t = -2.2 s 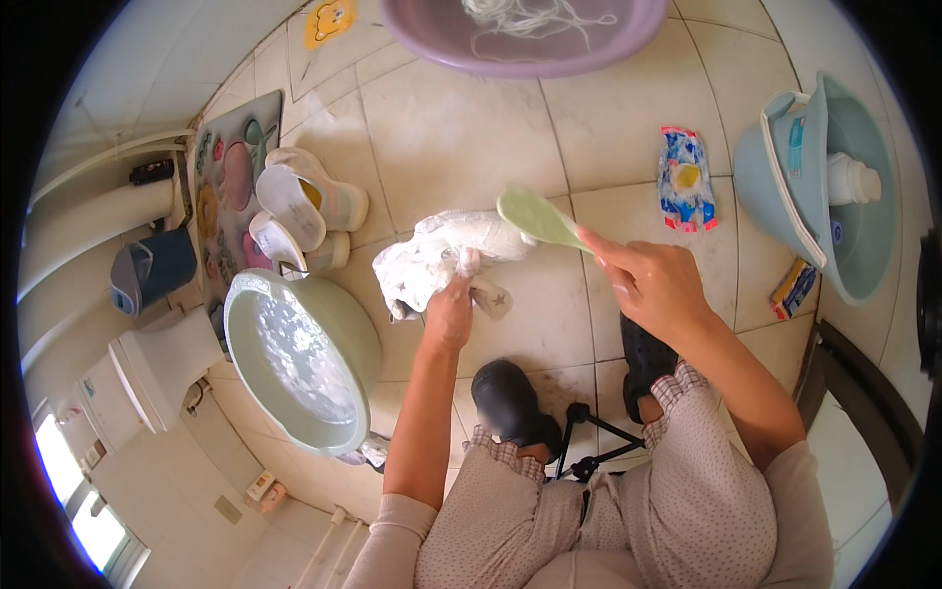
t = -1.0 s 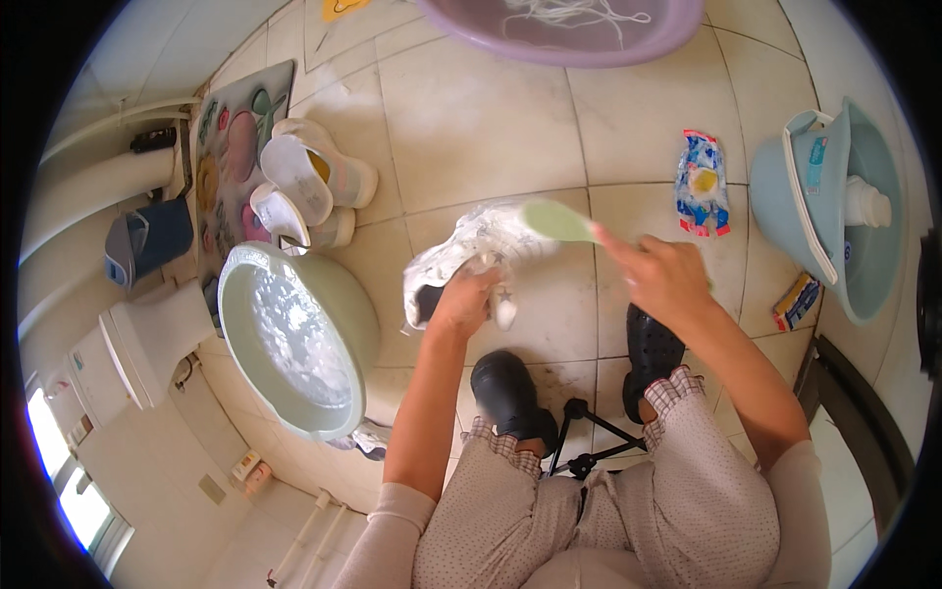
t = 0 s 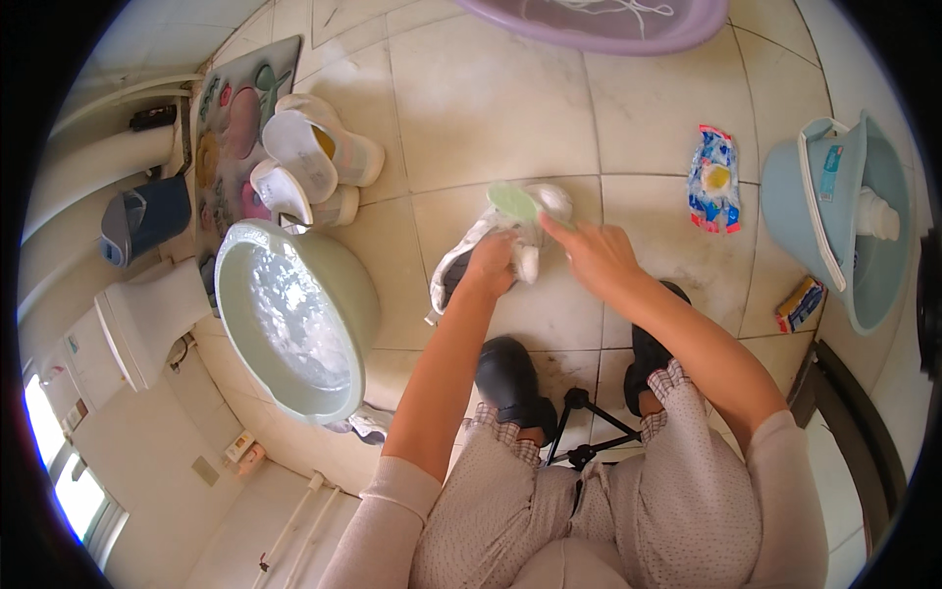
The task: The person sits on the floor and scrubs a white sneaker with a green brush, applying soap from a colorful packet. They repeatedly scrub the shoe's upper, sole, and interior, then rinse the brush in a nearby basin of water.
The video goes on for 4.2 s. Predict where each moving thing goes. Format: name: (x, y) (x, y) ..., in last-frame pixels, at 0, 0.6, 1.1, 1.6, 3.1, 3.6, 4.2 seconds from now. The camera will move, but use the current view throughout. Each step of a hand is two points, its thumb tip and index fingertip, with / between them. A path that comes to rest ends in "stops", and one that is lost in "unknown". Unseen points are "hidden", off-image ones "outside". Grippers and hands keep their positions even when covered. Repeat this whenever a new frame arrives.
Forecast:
white soapy sneaker: (493, 240) (487, 238) (490, 231) (495, 236) (531, 252) (530, 251) (519, 239)
green scrub brush: (524, 208) (549, 244) (542, 237) (524, 186) (541, 218) (574, 231) (540, 222)
left hand: (513, 231)/(519, 224) (506, 229)/(513, 221) (501, 222)/(505, 214) (506, 225)/(504, 211) (545, 303)/(540, 243) (531, 278)/(539, 241) (530, 259)/(528, 223)
right hand: (578, 254)/(550, 217) (594, 283)/(565, 254) (591, 276)/(561, 244) (581, 233)/(546, 197) (581, 280)/(559, 240) (603, 285)/(584, 243) (591, 257)/(557, 222)

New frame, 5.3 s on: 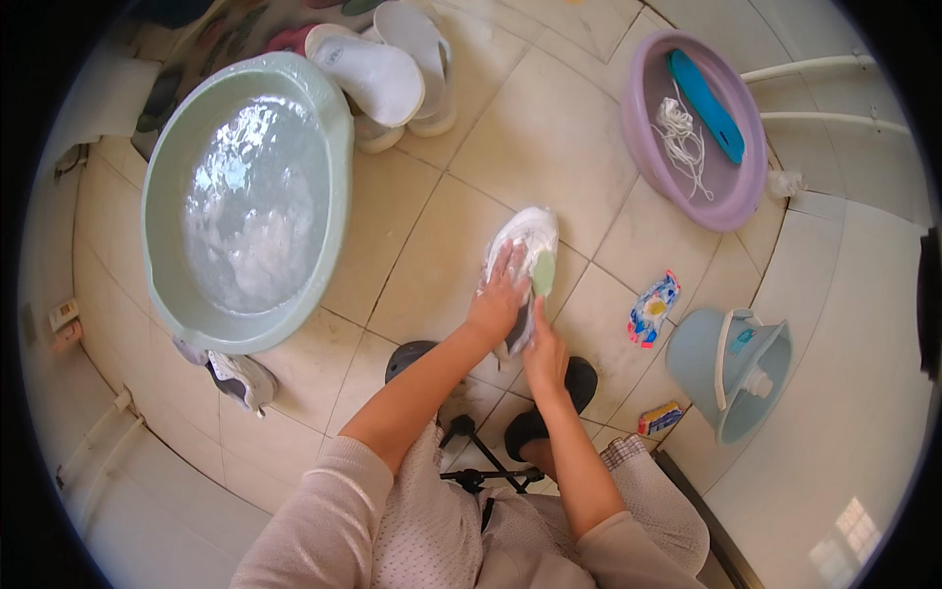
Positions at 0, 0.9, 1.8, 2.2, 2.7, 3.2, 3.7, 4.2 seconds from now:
white soapy sneaker: (520, 272) (505, 278) (503, 265) (506, 265) (507, 263) (503, 265) (492, 258) (487, 244)
green scrub brush: (542, 281) (532, 255) (528, 204) (546, 212) (525, 247) (525, 280) (512, 290) (558, 265)
left hand: (513, 296)/(523, 279) (505, 295)/(514, 287) (498, 271)/(497, 264) (498, 273)/(497, 272) (496, 273)/(499, 272) (480, 278)/(496, 270) (468, 274)/(488, 259) (495, 262)/(493, 226)
right hand: (533, 322)/(542, 285) (543, 315)/(538, 273) (558, 271)/(541, 232) (552, 282)/(547, 241) (529, 302)/(528, 259) (527, 332)/(532, 294) (508, 332)/(516, 302) (533, 315)/(550, 289)

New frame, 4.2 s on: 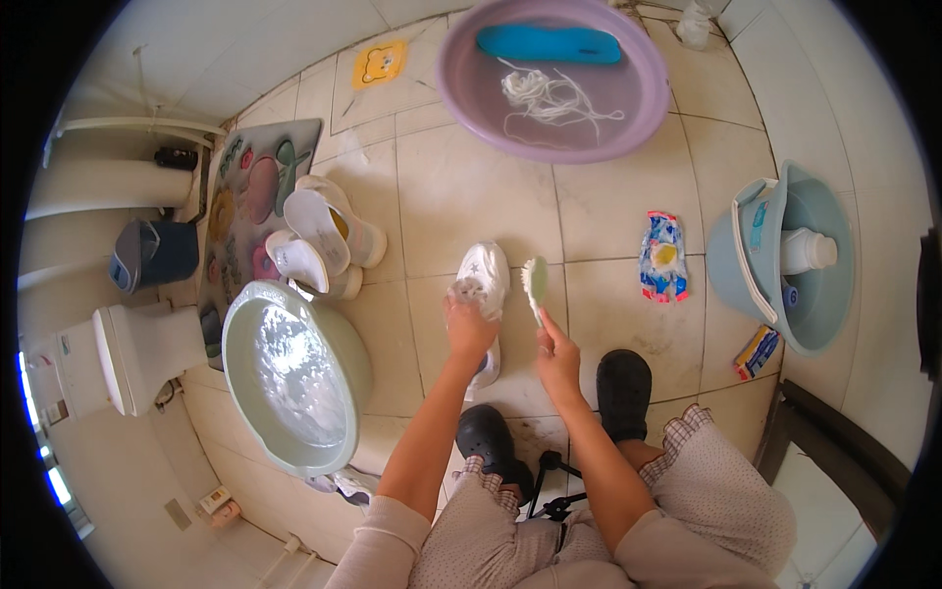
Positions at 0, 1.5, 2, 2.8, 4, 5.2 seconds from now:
white soapy sneaker: (477, 306) (488, 292) (497, 288) (448, 295) (454, 306) (457, 309)
green scrub brush: (536, 287) (502, 283) (498, 274) (526, 242) (477, 246) (487, 256)
left hand: (493, 315)/(473, 290) (489, 299)/(481, 292) (497, 297)/(487, 286) (475, 312)/(467, 280) (466, 321)/(449, 272) (465, 322)/(452, 273)
right hand: (541, 342)/(541, 311) (537, 325)/(512, 293) (541, 309)/(515, 285) (564, 270)/(550, 257) (524, 280)/(503, 263) (531, 291)/(510, 272)

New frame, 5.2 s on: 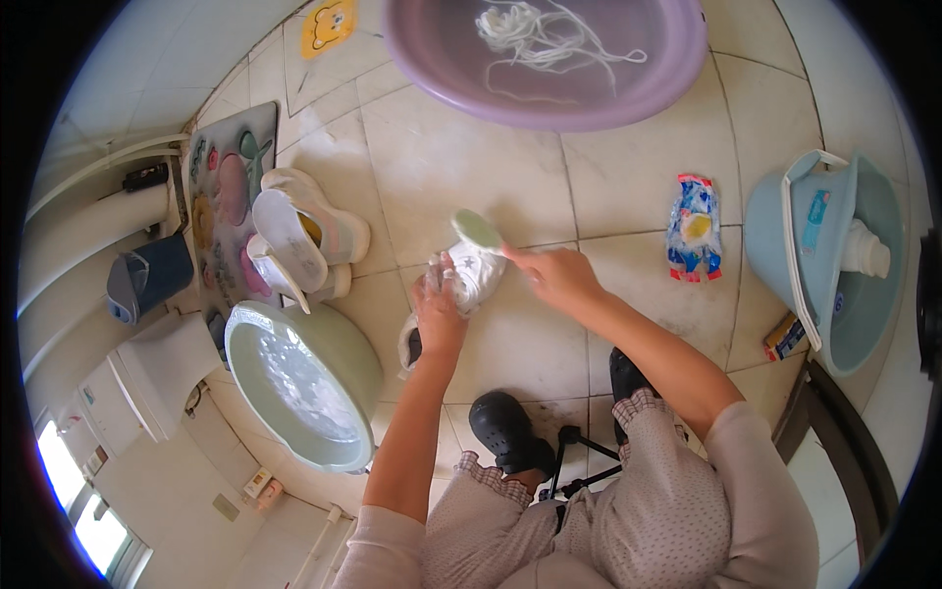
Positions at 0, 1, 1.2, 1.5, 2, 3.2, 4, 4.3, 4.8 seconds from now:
white soapy sneaker: (456, 294) (456, 294) (455, 297) (449, 306) (468, 289) (469, 288) (464, 285) (468, 280) (473, 287)
green scrub brush: (483, 236) (508, 265) (481, 221) (495, 239) (463, 275) (478, 239) (483, 336) (488, 308) (499, 315)
left hand: (468, 305)/(446, 256) (467, 306)/(446, 255) (470, 309)/(441, 258) (451, 345)/(417, 310) (482, 324)/(450, 304) (488, 327)/(447, 303) (484, 345)/(438, 308) (488, 343)/(436, 304) (487, 346)/(443, 313)
right hand: (538, 273)/(512, 253) (549, 302)/(528, 277) (528, 262)/(507, 236) (549, 282)/(520, 251) (520, 303)/(482, 277) (536, 281)/(498, 259) (539, 344)/(503, 326) (537, 328)/(508, 306) (555, 340)/(522, 317)

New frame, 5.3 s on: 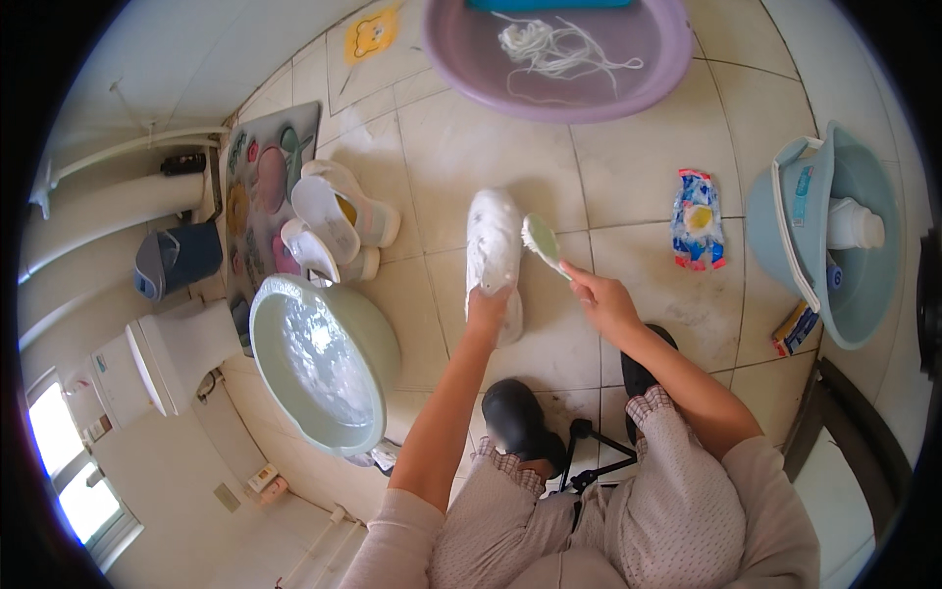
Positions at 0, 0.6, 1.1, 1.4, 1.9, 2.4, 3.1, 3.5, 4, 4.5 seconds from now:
white soapy sneaker: (495, 265) (500, 245) (494, 242) (495, 236) (488, 243) (493, 261) (509, 264) (517, 263) (501, 257) (469, 260)
green scrub brush: (546, 247) (505, 256) (530, 282) (510, 247) (537, 262) (504, 234) (507, 201) (523, 192) (513, 244) (535, 283)
left hand: (512, 283)/(497, 275) (481, 260)/(497, 246) (471, 258)/(492, 244) (476, 251)/(494, 237) (481, 249)/(485, 240) (478, 251)/(488, 247) (479, 253)/(498, 245) (491, 256)/(506, 250) (473, 247)/(490, 240) (457, 259)/(473, 244)
right hand: (582, 298)/(565, 262) (555, 302)/(528, 268) (577, 320)/(548, 287) (564, 294)/(536, 262) (577, 307)/(553, 273) (547, 283)/(521, 251) (552, 267)/(528, 230) (564, 261)/(539, 223) (565, 290)/(541, 260) (575, 321)/(554, 290)

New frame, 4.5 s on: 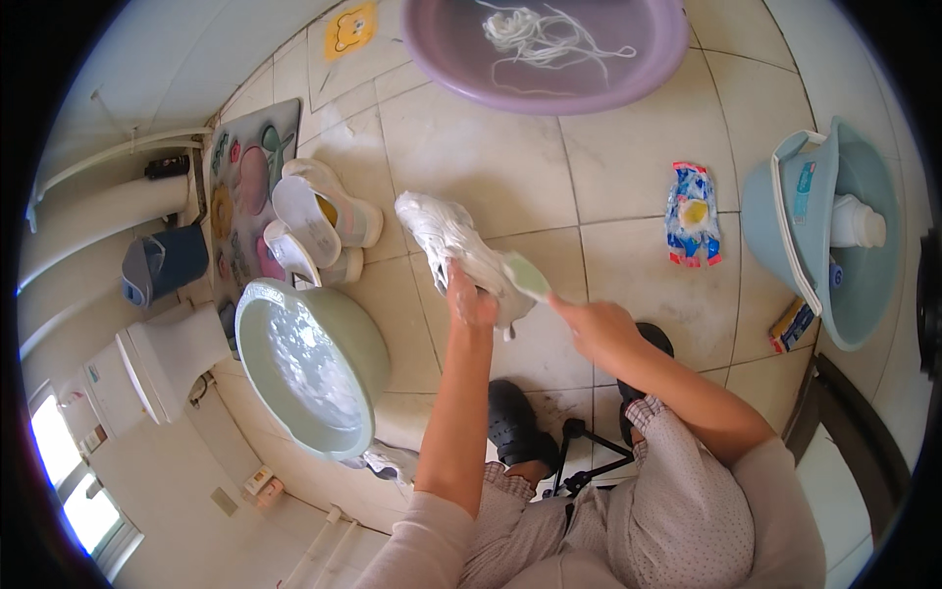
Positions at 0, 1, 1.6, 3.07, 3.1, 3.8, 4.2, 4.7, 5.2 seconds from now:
white soapy sneaker: (464, 256) (461, 263) (468, 269) (481, 268) (483, 266) (473, 270) (471, 270) (476, 272) (493, 281)
green scrub brush: (531, 281) (552, 286) (535, 271) (542, 274) (531, 267) (551, 282) (565, 275) (583, 272) (567, 295)
left hand: (451, 255)/(468, 240) (437, 261)/(457, 244) (487, 269)/(499, 261) (491, 250)/(525, 241) (491, 250)/(526, 241) (482, 255)/(521, 248) (480, 253)/(516, 247) (492, 249)/(513, 251) (492, 256)/(531, 256)
right hand: (573, 321)/(551, 289) (600, 338)/(574, 303) (589, 319)/(562, 286) (595, 316)/(565, 283) (592, 313)/(562, 281) (606, 320)/(572, 290) (614, 314)/(583, 286) (629, 325)/(608, 290) (608, 342)/(586, 309)

